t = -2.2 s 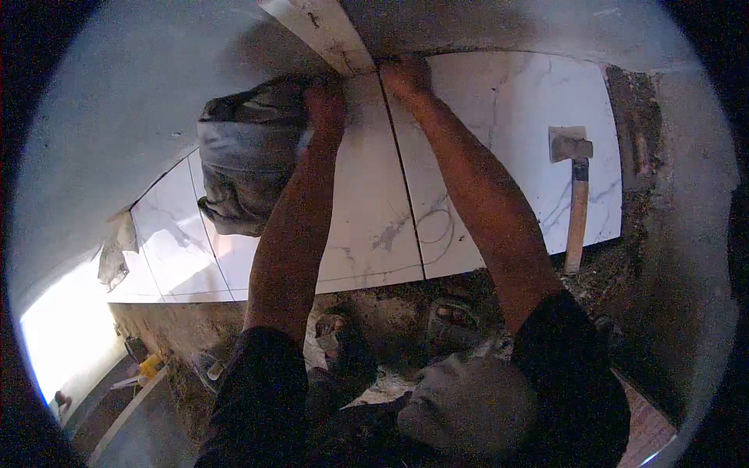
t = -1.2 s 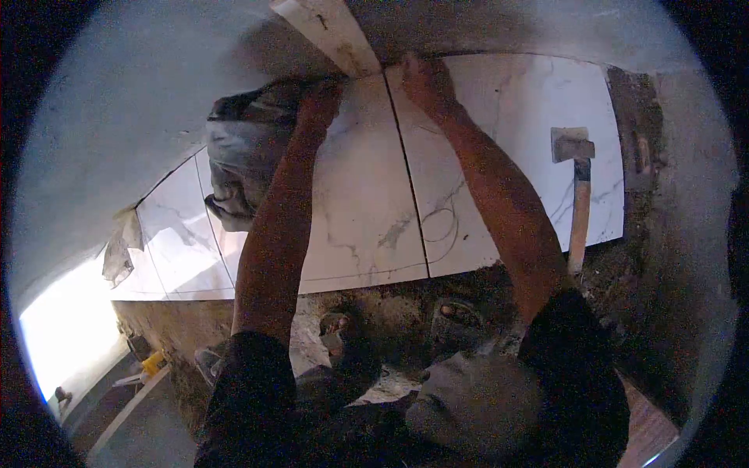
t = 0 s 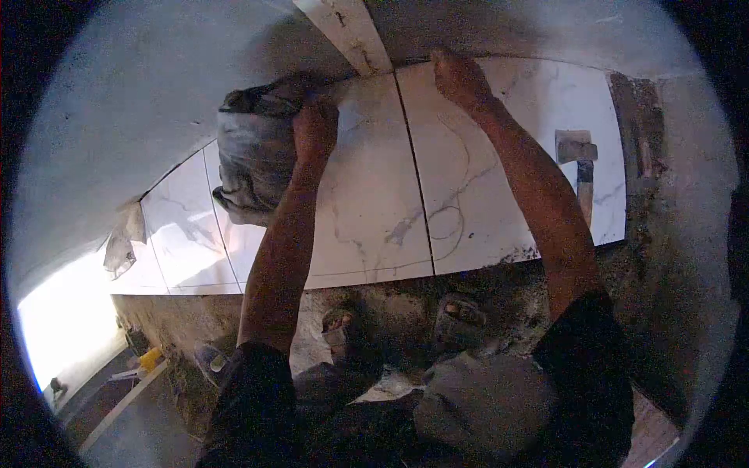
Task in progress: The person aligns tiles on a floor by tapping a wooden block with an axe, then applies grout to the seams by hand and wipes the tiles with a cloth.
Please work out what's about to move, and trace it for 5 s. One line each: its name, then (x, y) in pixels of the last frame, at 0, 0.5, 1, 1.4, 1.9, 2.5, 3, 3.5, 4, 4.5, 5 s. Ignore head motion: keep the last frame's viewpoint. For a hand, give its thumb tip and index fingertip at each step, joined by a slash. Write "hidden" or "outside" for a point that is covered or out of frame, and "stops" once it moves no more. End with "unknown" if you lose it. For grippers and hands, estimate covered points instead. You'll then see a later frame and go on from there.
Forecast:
thin string line: (454, 206) (457, 208) (495, 242) (462, 242) (466, 212) (465, 204) (466, 205) (466, 206) stops
left hand: (333, 103)/(324, 104) (424, 120)/(423, 116) (505, 179)/(513, 183) (469, 175)/(481, 158) (387, 127)/(392, 122) (362, 93)/(352, 83) (361, 93)/(357, 84) (364, 90)/(355, 78) (357, 91)/(358, 82) (354, 88)/(346, 73) (351, 97)/(343, 97)
right hand: (432, 62)/(431, 51) (571, 115)/(568, 110) (507, 251)/(506, 242) (472, 206)/(469, 200) (489, 155)/(491, 153) (486, 73)/(489, 68) (482, 73)/(485, 64) (475, 85)/(472, 72) (442, 68)/(445, 61) (422, 64)/(421, 54) (407, 66)/(417, 63)

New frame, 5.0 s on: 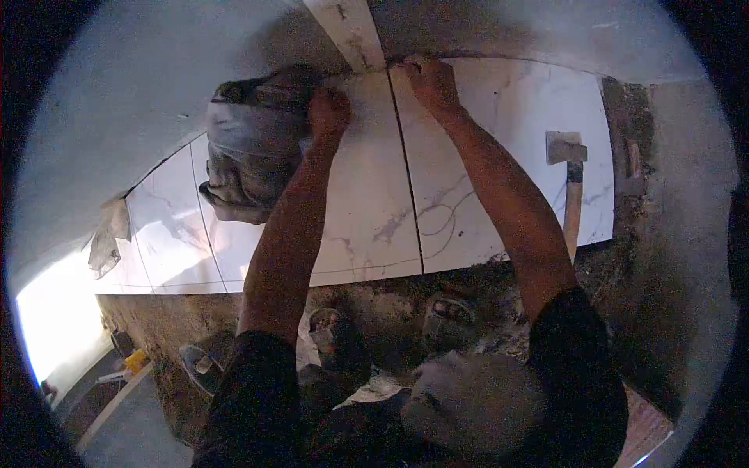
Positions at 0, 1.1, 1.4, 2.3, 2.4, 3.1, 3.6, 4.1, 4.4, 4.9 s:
thin string line: (451, 207) (432, 205) (426, 207) (429, 226) (421, 256) (453, 288) (429, 301) stops
left hand: (342, 93)/(334, 93) (328, 140)/(325, 126) (335, 144)/(332, 126) (331, 141)/(329, 120) (333, 144)/(333, 122) (363, 116)/(362, 102) (415, 96)/(398, 70) (415, 93)/(404, 72) (410, 93)/(406, 78) (408, 100)/(399, 75)
right hand: (401, 63)/(410, 61) (391, 60)/(402, 60) (393, 78)/(401, 74) (431, 198)/(437, 195) (433, 225)/(436, 224) (466, 303)/(459, 296) (448, 331)/(451, 326) (435, 340)/(442, 323) (447, 328)/(444, 319) (440, 332)/(434, 326)

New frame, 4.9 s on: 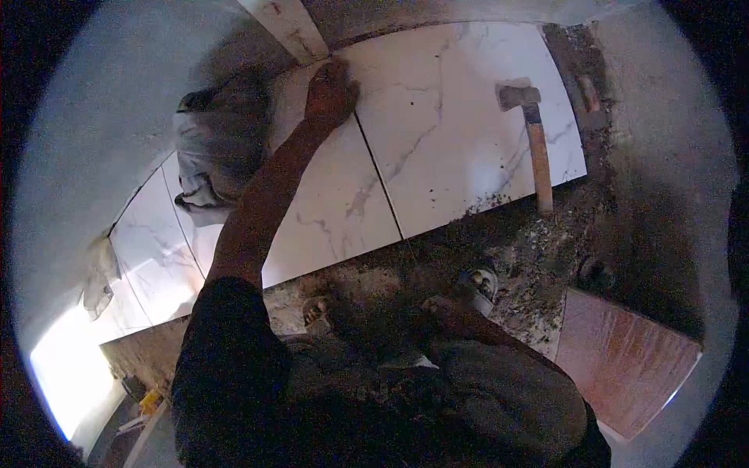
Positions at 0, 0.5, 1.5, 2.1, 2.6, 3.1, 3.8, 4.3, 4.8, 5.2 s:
clear plastic bag: (99, 276) (99, 276) (99, 276) (99, 276) (99, 276) (99, 276) (99, 276) (99, 276) (99, 276) (120, 237)
left hand: (355, 80)/(342, 59) (354, 80)/(341, 58) (320, 117)/(323, 101) (287, 361)/(291, 348) (248, 315)/(254, 314) (134, 330)/(141, 323) (212, 211)/(187, 192) (161, 295)/(158, 293) (100, 293)/(105, 287) (130, 235)/(127, 224)
right hand: (433, 299)/(427, 295) (438, 298)/(435, 286) (430, 293)/(430, 280) (440, 284)/(435, 264) (369, 239)/(359, 214) (235, 252)/(223, 237) (246, 252)/(229, 237) (255, 242)/(233, 224) (261, 249)/(234, 230) (259, 251)/(229, 230)

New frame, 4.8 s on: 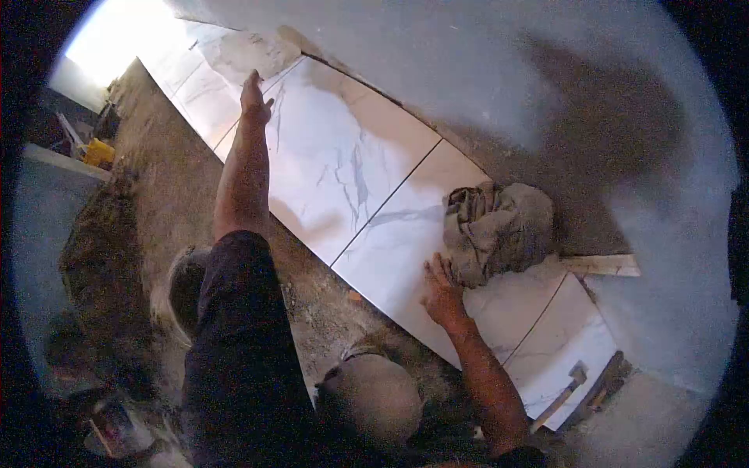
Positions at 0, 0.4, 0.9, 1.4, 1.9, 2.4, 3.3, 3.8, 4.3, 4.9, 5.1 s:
clear plastic bag: (250, 54) (357, 100) (353, 162) (384, 164) (365, 150) (340, 144) (311, 132) (311, 130) (323, 147) (402, 194) (402, 194)
left hand: (255, 69)/(257, 72) (387, 132)/(393, 120) (402, 261)/(396, 254) (371, 244)/(369, 240) (384, 182)/(382, 172) (362, 122)/(357, 111) (345, 104)/(343, 101) (342, 105)/(341, 103) (338, 118)/(339, 118) (392, 288)/(383, 284) (534, 319)/(533, 307)
right hand: (421, 296)/(427, 262) (421, 297)/(427, 259) (422, 297)/(427, 260) (427, 286)/(425, 257) (425, 282)/(424, 257) (425, 284)/(426, 258) (421, 281)/(425, 256) (425, 270)/(430, 261) (530, 376)/(535, 362) (558, 395)/(570, 391) (558, 394)/(569, 389)

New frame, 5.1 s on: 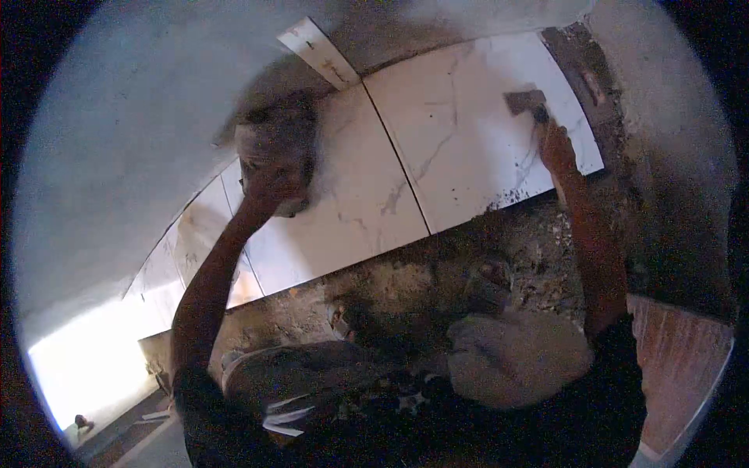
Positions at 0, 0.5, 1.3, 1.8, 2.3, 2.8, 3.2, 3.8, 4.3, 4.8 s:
wooden-handled hatchet: (544, 131) (522, 153) (396, 93) (390, 91) (394, 91) (453, 97) (450, 107) (461, 92) (494, 84) (490, 84)
left hand: (299, 179)/(297, 173) (353, 92)/(349, 96) (357, 87)/(353, 86) (359, 87)/(353, 84) (359, 88)/(353, 84) (360, 82)/(352, 82) (352, 84)/(351, 82) (360, 85)/(353, 84) stops
right hand: (544, 137)/(546, 119) (516, 150)/(513, 147) (400, 102)/(390, 79) (399, 101)/(386, 79) (399, 99)/(387, 78) (444, 98)/(454, 80) (443, 108)/(447, 87) (457, 102)/(458, 80) (488, 90)/(491, 79) (467, 94)/(464, 75)

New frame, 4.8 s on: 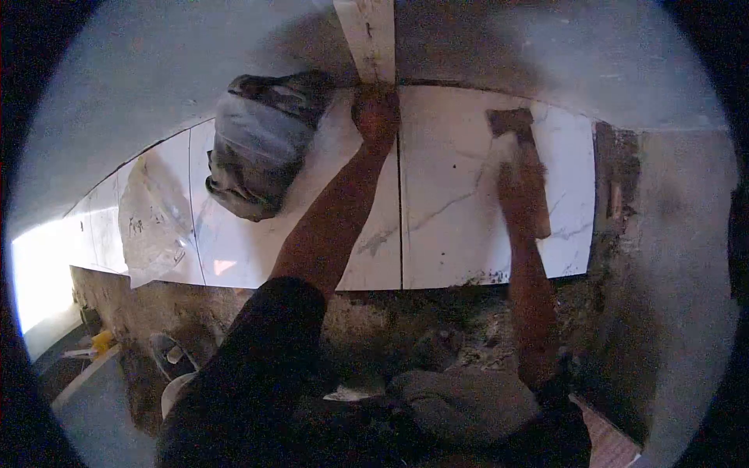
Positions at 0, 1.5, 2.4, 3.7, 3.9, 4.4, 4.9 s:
left hand: (393, 90)/(387, 85) (367, 162)/(365, 149) (369, 179)/(368, 168) (390, 123)/(391, 100) (392, 143)/(395, 111) (402, 214)/(401, 189) (412, 224)/(409, 203)
right hand: (504, 161)/(513, 143) (400, 98)/(406, 94) (408, 92)/(415, 85) (399, 160)/(402, 148) (397, 183)/(398, 170) (392, 263)/(390, 241) (405, 266)/(410, 250)

